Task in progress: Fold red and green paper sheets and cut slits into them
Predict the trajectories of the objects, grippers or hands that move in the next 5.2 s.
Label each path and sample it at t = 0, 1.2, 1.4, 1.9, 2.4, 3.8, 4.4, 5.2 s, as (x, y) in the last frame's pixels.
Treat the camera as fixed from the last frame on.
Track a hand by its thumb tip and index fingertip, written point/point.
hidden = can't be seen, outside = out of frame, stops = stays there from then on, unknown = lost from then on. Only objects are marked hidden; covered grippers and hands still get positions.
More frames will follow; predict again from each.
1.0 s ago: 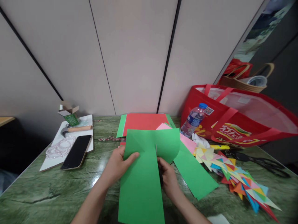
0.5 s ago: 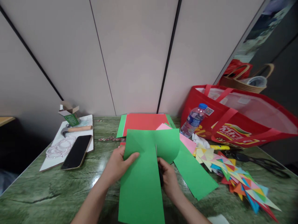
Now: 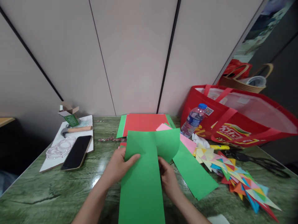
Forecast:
left hand: (140, 155)/(139, 159) (142, 159)/(142, 160) (141, 159)/(142, 159) (141, 159)/(142, 160) (142, 159)/(142, 160) (141, 159)/(141, 160) (142, 161)/(143, 160) (142, 162)/(143, 160)

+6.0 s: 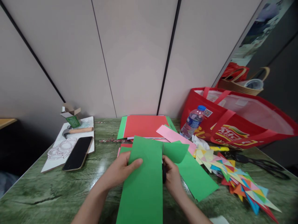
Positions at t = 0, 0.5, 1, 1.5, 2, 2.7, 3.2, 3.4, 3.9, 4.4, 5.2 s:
green paper sheet: (148, 174) (144, 179) (144, 183) (144, 188) (139, 197) (139, 195) stops
small black-handled scissors: (163, 167) (152, 175) (148, 168) (153, 172) (148, 178) (148, 177) (148, 177) (148, 177) (148, 177) (148, 177) (153, 177)
left hand: (144, 161)/(147, 162) (137, 155)/(140, 143) (139, 159)/(142, 149) (138, 166)/(145, 160) (141, 175)/(147, 157) (140, 175)/(149, 160) (140, 175)/(149, 159) (140, 175)/(149, 159) (140, 175)/(149, 159) (139, 175)/(149, 159) (138, 172)/(146, 156)
right hand: (155, 166)/(155, 160) (144, 185)/(146, 180) (143, 193)/(141, 183) (148, 182)/(145, 165) (146, 196)/(139, 186) (146, 198)/(140, 186) (145, 199)/(139, 187) (144, 197)/(139, 187) (144, 196)/(139, 187) (143, 195)/(141, 189) (148, 190)/(149, 189)

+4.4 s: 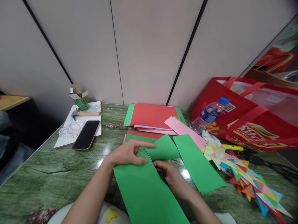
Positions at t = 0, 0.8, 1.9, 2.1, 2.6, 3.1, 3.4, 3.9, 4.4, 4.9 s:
green paper sheet: (148, 182) (149, 182) (146, 154) (149, 150) (161, 145) (195, 155) (222, 163) stops
green paper sheet: hidden hidden (133, 154) (133, 154) (133, 154) (133, 154) (133, 154) (155, 151) (155, 147) hidden
small black-handled scissors: (154, 165) (159, 166) (166, 160) (164, 163) (172, 155) (173, 156) (173, 156) (174, 157) (182, 150) (184, 151)
left hand: (146, 162)/(156, 148) (144, 159)/(153, 145) (136, 134)/(136, 130) (135, 130)/(135, 129) (132, 127)/(130, 123) (97, 128)/(87, 127) (100, 127)/(87, 123) (143, 162)/(146, 139) (144, 148)/(144, 147) (140, 135)/(148, 138)
right hand: (149, 181)/(146, 175) (154, 177)/(155, 176) (157, 163)/(158, 151) (154, 169)/(157, 149) (163, 152)/(166, 146) unknown

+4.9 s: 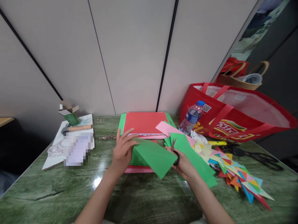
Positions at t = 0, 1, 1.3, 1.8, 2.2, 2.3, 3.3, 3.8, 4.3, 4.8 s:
green paper sheet: (153, 156) (159, 158) (162, 166) hidden hidden hidden (153, 167) (158, 169) (151, 152) (159, 144)
small black-handled scissors: (175, 154) (169, 164) (166, 165) (177, 166) (188, 156) (185, 152) (179, 150) (182, 150) (180, 150) (187, 150)
left hand: (131, 144)/(139, 146) (161, 164)/(145, 141) (161, 164)/(151, 143) (144, 150)/(145, 147) (136, 148)/(134, 149) (138, 148)/(134, 149) (125, 134)/(144, 136) (151, 155)/(156, 151) (136, 147)/(137, 146) (141, 148)/(142, 151)
right hand: (168, 150)/(166, 150) (156, 168)/(162, 158) (154, 178)/(160, 163) (164, 166)/(167, 159) (179, 149)/(186, 145) (177, 146)/(178, 143) (170, 150)/(174, 150) (174, 147)/(174, 144) (168, 152)/(174, 146) (176, 147)/(183, 144)

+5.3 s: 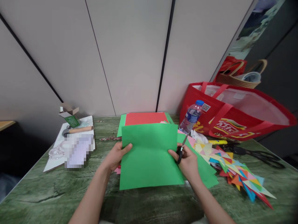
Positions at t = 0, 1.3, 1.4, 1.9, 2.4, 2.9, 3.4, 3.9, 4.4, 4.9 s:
green paper sheet: (150, 156) (136, 124) (133, 122) (136, 121) (144, 126) stops
small black-handled scissors: (182, 150) (177, 154) (165, 162) (148, 166) (155, 164) stops
left hand: (135, 146)/(137, 145) (129, 139)/(129, 138) (127, 138)/(127, 137) (127, 137)/(128, 137) (133, 140)/(132, 145) stops
right hand: (169, 151)/(175, 146) (167, 153)/(168, 148) (156, 163)/(159, 156) (138, 173)/(140, 161) (148, 168)/(147, 162) (148, 168)/(147, 162) (148, 169)/(147, 162) stops

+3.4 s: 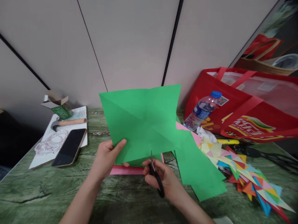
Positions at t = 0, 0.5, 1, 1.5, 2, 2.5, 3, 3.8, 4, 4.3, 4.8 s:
right hand: (144, 177)/(144, 166) (143, 177)/(144, 167) (143, 179)/(144, 168) (142, 179)/(145, 170) (142, 178)/(145, 170) (142, 179)/(146, 169) (142, 178)/(149, 172) (144, 175)/(147, 169) stops

